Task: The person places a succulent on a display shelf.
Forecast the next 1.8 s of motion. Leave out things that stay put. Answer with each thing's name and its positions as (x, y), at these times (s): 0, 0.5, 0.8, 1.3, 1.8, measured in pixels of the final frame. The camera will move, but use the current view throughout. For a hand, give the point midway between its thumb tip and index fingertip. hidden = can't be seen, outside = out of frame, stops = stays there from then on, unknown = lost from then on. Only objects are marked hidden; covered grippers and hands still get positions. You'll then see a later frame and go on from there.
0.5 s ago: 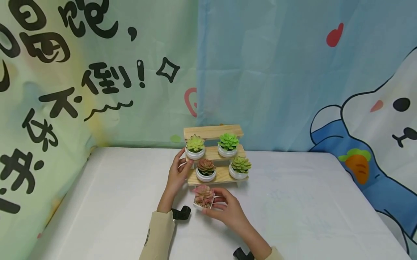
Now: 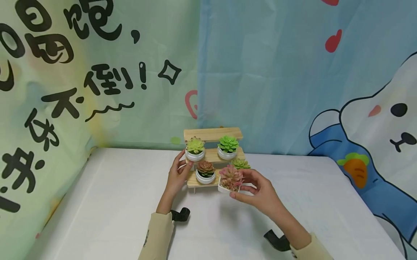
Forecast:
pink succulent in square white pot: (230, 181) (235, 145) (233, 124) (220, 118) (217, 125)
right hand: (245, 178) (250, 145) (247, 126) (235, 118) (232, 123)

